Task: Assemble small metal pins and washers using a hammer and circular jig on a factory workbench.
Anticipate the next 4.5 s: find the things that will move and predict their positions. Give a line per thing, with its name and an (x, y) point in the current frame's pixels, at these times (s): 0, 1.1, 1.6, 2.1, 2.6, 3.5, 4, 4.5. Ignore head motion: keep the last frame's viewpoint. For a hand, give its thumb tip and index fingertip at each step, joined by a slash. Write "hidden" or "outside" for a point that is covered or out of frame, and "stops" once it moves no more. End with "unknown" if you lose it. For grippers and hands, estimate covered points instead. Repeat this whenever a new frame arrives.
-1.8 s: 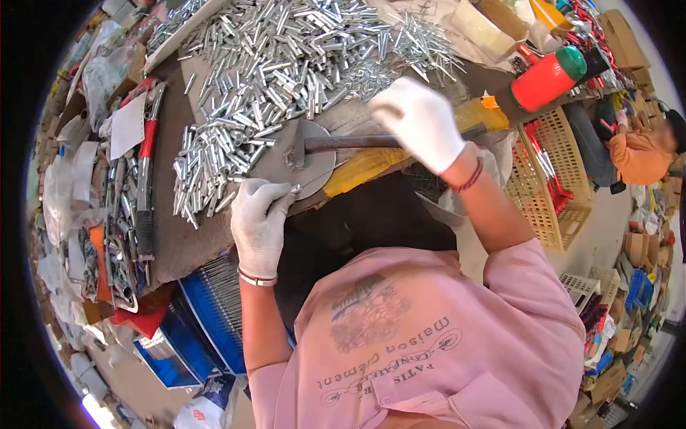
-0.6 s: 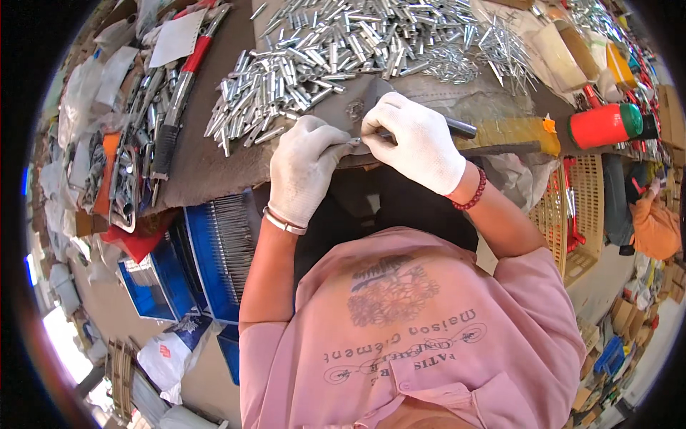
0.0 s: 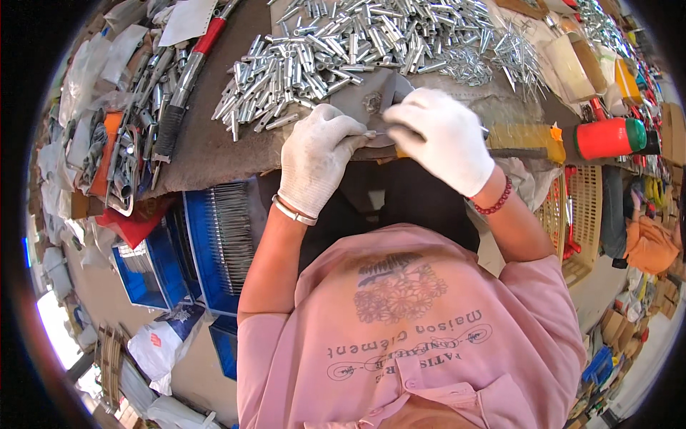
hammer with dark handle: (388, 94) (400, 114) (417, 102) stops
metal sleeve with thin rod: (370, 134) (366, 132) (367, 139) (367, 145) (280, 171) hidden hidden hidden
left hand: (361, 139)/(359, 135) (356, 139)/(352, 132) (349, 138)/(349, 120) (352, 157)/(339, 128) (289, 186)/(265, 169) (221, 264)/(217, 270) (276, 132)/(274, 125) (343, 129)/(339, 123)
right hand: (400, 130)/(395, 115) (421, 135)/(403, 108) (400, 171)/(401, 163) (385, 193)/(377, 188) (410, 155)/(399, 120) (418, 137)/(403, 119) (403, 172)/(394, 157) (511, 66)/(515, 53)

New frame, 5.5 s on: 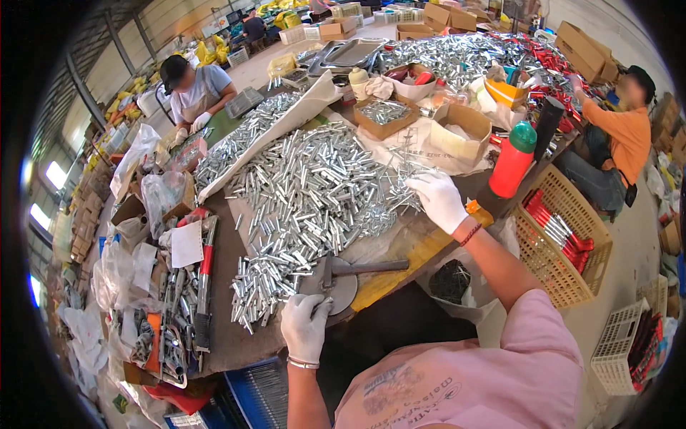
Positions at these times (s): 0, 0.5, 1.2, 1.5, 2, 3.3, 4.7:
left hand: (328, 305)/(321, 301) (329, 305)/(323, 302) (316, 303)/(312, 298) (312, 309)/(309, 303) (327, 308)/(322, 304) stops
right hand: (417, 191)/(406, 183) (403, 184)/(389, 162) (336, 278)/(333, 273) (333, 293)/(326, 289) (356, 286)/(357, 286) (393, 230)/(400, 226) (366, 267)/(354, 257)

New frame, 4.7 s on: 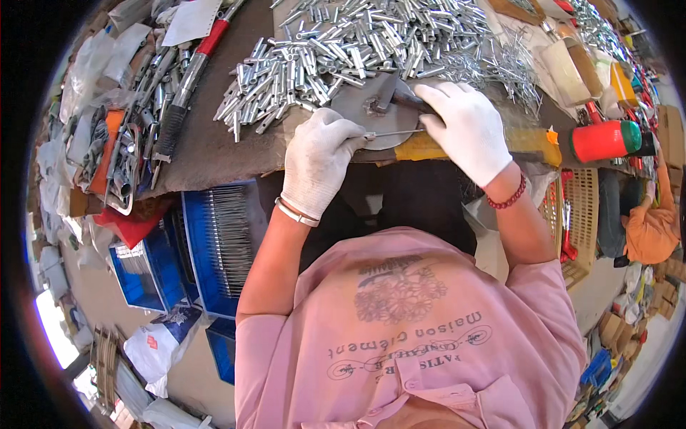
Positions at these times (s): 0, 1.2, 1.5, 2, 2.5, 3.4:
silver metal sleeve: (368, 136) (367, 134) (363, 141) (275, 173) (229, 279) hidden
thin metal rod: (397, 133) (386, 160) (377, 174) (308, 208) (247, 277) hidden
left hand: (359, 140)/(358, 136) (352, 145)/(350, 121) (347, 162)/(332, 130) (289, 192)/(267, 172) (235, 279)/(227, 281) (270, 129)/(257, 121)
right hand: (430, 114)/(423, 94) (399, 177)/(396, 168) (387, 196)/(380, 193) (384, 175)/(370, 141) (406, 124)/(391, 103) (409, 161)/(398, 154)

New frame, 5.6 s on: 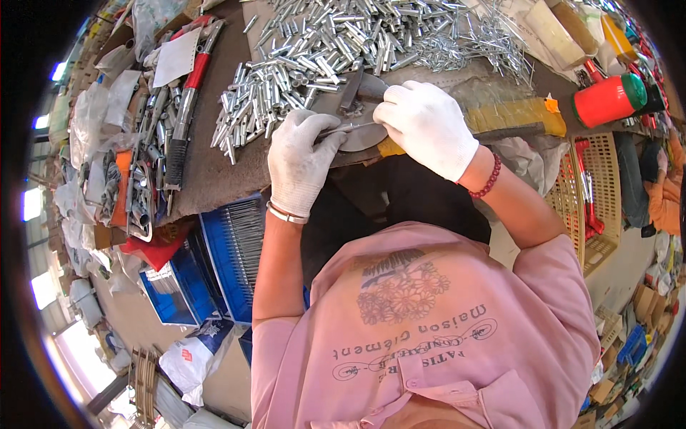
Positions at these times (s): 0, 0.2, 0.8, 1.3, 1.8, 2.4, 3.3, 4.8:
hammer with dark handle: (370, 93) (370, 93) (370, 93) (370, 93) (370, 93) (377, 102) (388, 117) (390, 96)
silver metal sleeve: (339, 129) (346, 130) (352, 134) (350, 137) (350, 136) (348, 135) (352, 132) (314, 155)
thin metal rod: (364, 124) (365, 127) (365, 132) (382, 125) (380, 125) (377, 125) (372, 125) (342, 196)
left hand: (339, 132)/(335, 126) (340, 137)/(336, 131) (345, 139)/(342, 133) (344, 143)/(339, 137) (344, 141)/(341, 138) (345, 141)/(342, 137) (346, 139)/(341, 134) (329, 177)/(305, 154)
right hand: (392, 119)/(388, 119) (394, 123)/(390, 122) (390, 129)/(384, 127) (455, 77)/(458, 74) (423, 85)/(422, 79) (367, 128)/(366, 124) (423, 131)/(392, 116) (370, 200)/(354, 167)

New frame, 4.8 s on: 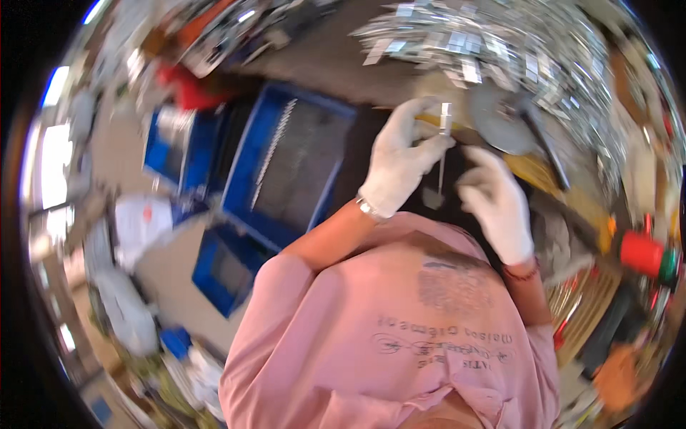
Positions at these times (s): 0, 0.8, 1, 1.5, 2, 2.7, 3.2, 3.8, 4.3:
silver metal sleeve: hidden hidden hidden hidden hidden (437, 37) (495, 132) (487, 128) (483, 129)
left hand: (447, 146)/(433, 110) (262, 186)/(253, 186) (255, 170)/(249, 174) (414, 63)/(403, 41) (433, 52)/(440, 22) (447, 48)/(453, 33) (487, 131)/(487, 126) (481, 129)/(484, 123) (472, 130)/(476, 121)
right hand: (464, 190)/(468, 154) (537, 150)/(535, 123) (532, 156)/(533, 130) (520, 156)/(514, 136) (515, 161)/(507, 139) (592, 181)/(597, 177) (571, 165)/(571, 159) (515, 150)/(515, 146) (511, 151)/(511, 145)

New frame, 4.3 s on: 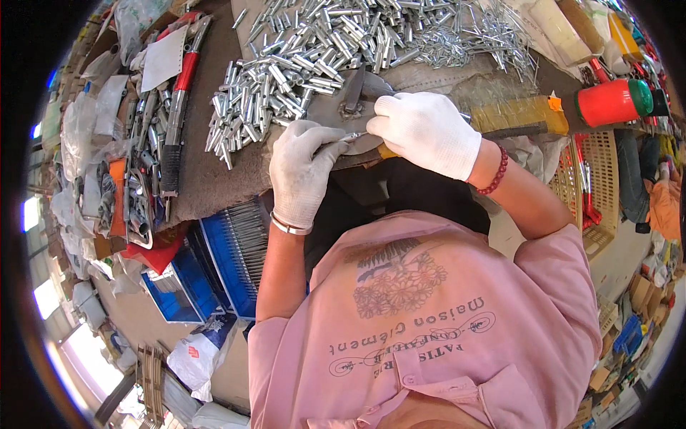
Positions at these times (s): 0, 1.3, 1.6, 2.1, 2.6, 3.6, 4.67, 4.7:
hammer with dark handle: (370, 93) (370, 93) (370, 93) (370, 93) (396, 96) (384, 91) stops
silver metal sleeve: (350, 136) (350, 138) (351, 137) (351, 137) (352, 136) (348, 138) (255, 274) (259, 272)
thin metal rod: (363, 133) (382, 127) (383, 127) (383, 127) (384, 126) (373, 159) (271, 272) (275, 270)
left hand: (342, 145)/(338, 136) (343, 144)/(342, 137) (344, 145)/(345, 138) (345, 142)/(343, 136) (346, 144)/(344, 138) (334, 151)/(329, 134) (264, 262)/(254, 262) (264, 270)/(257, 272)
right hand: (388, 133)/(382, 130) (406, 91)/(401, 88) (355, 123)/(319, 96) (352, 130)/(317, 113) (424, 110)/(406, 83) (393, 176)/(391, 165) (398, 131)/(385, 107) (396, 131)/(384, 107)

